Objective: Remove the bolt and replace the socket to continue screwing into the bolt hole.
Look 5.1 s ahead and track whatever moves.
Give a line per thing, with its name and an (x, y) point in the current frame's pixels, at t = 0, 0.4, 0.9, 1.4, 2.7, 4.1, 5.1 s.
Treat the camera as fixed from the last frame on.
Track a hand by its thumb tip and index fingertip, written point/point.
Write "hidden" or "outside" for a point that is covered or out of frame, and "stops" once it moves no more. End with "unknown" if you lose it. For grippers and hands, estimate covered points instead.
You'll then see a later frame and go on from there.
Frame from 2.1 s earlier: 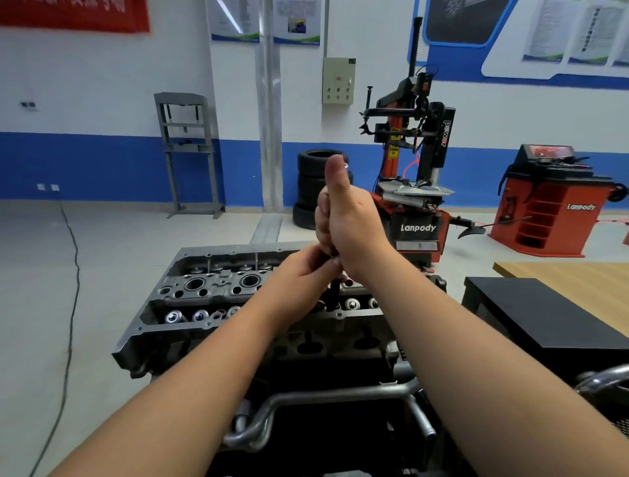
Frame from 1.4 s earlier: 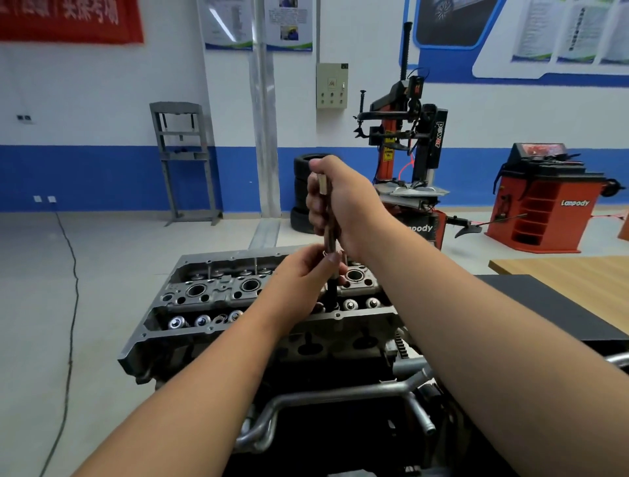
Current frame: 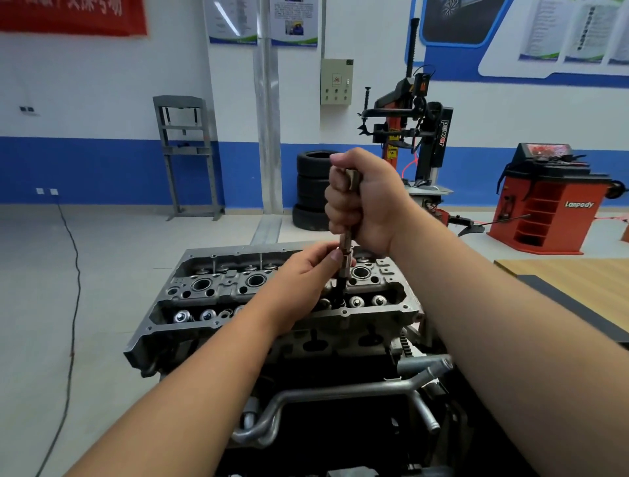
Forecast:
steel extension bar with black bit socket: (347, 237) (343, 238) (344, 237) (340, 236) (346, 237) (335, 284) (341, 238)
right hand: (330, 162)/(346, 187) (329, 165)/(343, 188) (332, 162)/(344, 184) (328, 162)/(332, 188) (332, 155)/(346, 185) (336, 157)/(325, 184) (320, 157)/(334, 190)

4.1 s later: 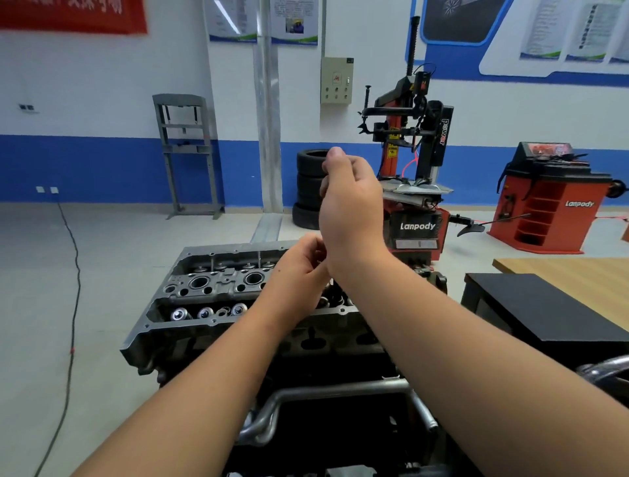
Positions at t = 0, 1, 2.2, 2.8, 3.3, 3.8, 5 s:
steel extension bar with black bit socket: (333, 282) (339, 236) (340, 231) (338, 232) (332, 243) (336, 241) (331, 246)
right hand: (334, 154)/(323, 181) (317, 154)/(332, 187) (333, 142)/(333, 179) (326, 151)/(327, 185) (326, 154)/(317, 184) (340, 149)/(322, 174) (327, 159)/(313, 170)

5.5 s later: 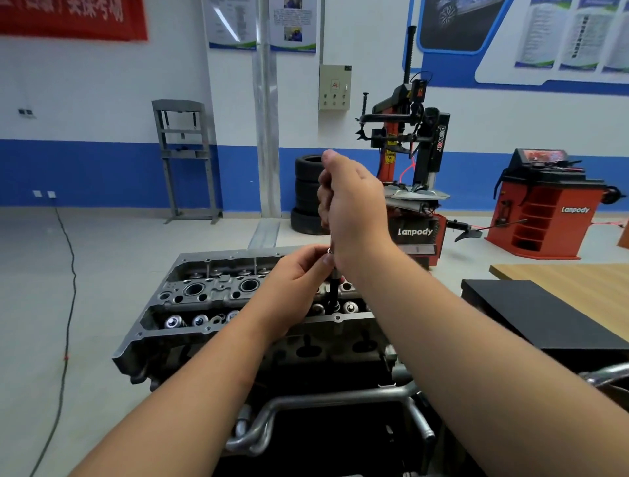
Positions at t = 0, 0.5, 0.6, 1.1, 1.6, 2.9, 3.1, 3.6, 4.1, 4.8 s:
steel extension bar with black bit socket: (331, 250) (334, 239) (330, 238) (334, 240) (342, 238) (331, 238) (335, 237) (334, 238) (334, 236) (330, 234)
right hand: (327, 159)/(324, 187) (317, 159)/(327, 189) (322, 160)/(316, 189) (313, 162)/(328, 190) (330, 159)/(345, 190) (313, 144)/(325, 186) (314, 157)/(330, 185) (311, 152)/(326, 185) (316, 152)/(322, 188) (321, 153)/(320, 172)

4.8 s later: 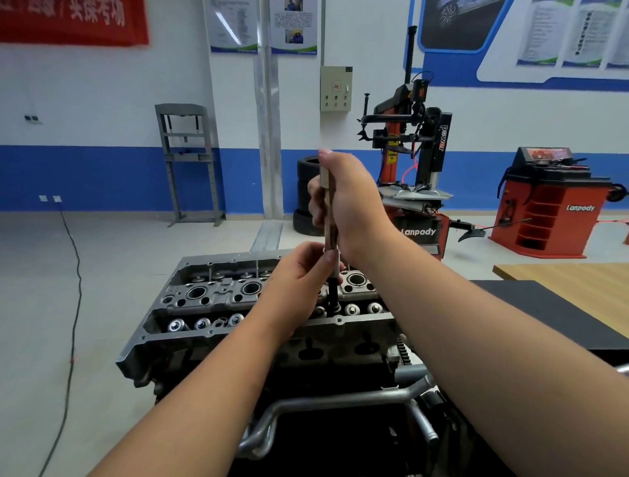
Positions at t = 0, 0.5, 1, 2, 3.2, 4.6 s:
right hand: (321, 156)/(320, 175) (319, 155)/(337, 186) (307, 158)/(323, 183) (329, 152)/(334, 187) (327, 146)/(320, 194) (332, 152)/(328, 183)

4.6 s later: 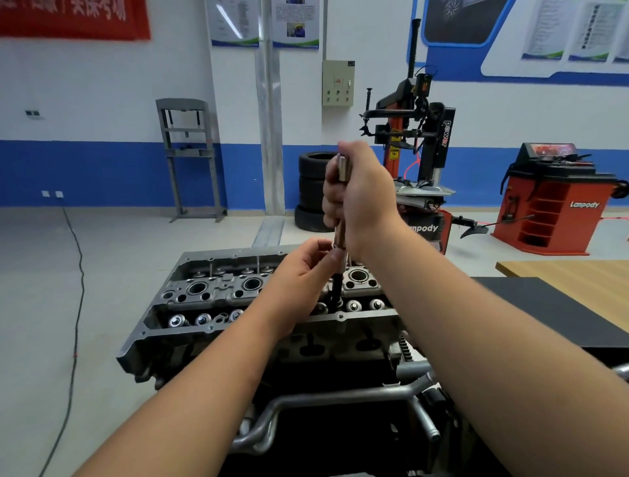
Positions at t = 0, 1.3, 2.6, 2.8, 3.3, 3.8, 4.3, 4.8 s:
right hand: (334, 146)/(330, 177) (320, 145)/(320, 171) (320, 151)/(317, 177) (324, 148)/(337, 178) (325, 148)/(341, 179) (313, 146)/(337, 179) (321, 148)/(324, 172) (332, 145)/(341, 179)

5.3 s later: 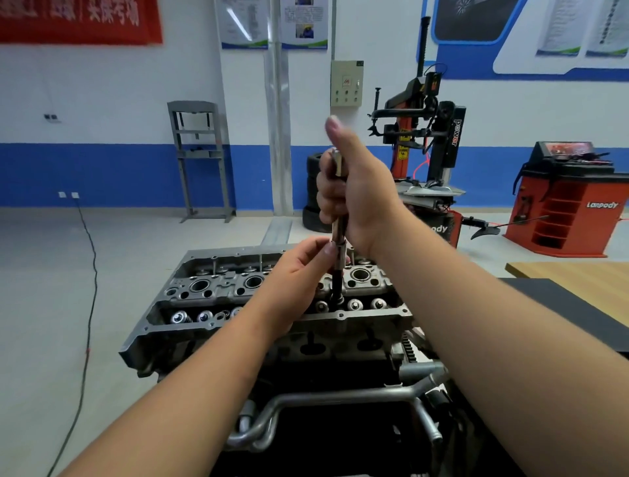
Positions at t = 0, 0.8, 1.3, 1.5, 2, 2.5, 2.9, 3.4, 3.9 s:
right hand: (325, 130)/(328, 174) (311, 145)/(317, 173) (320, 149)/(323, 173) (327, 141)/(325, 171) (320, 141)/(324, 172) (312, 135)/(319, 177) (322, 142)/(324, 171) (319, 143)/(334, 168) (310, 141)/(328, 174)

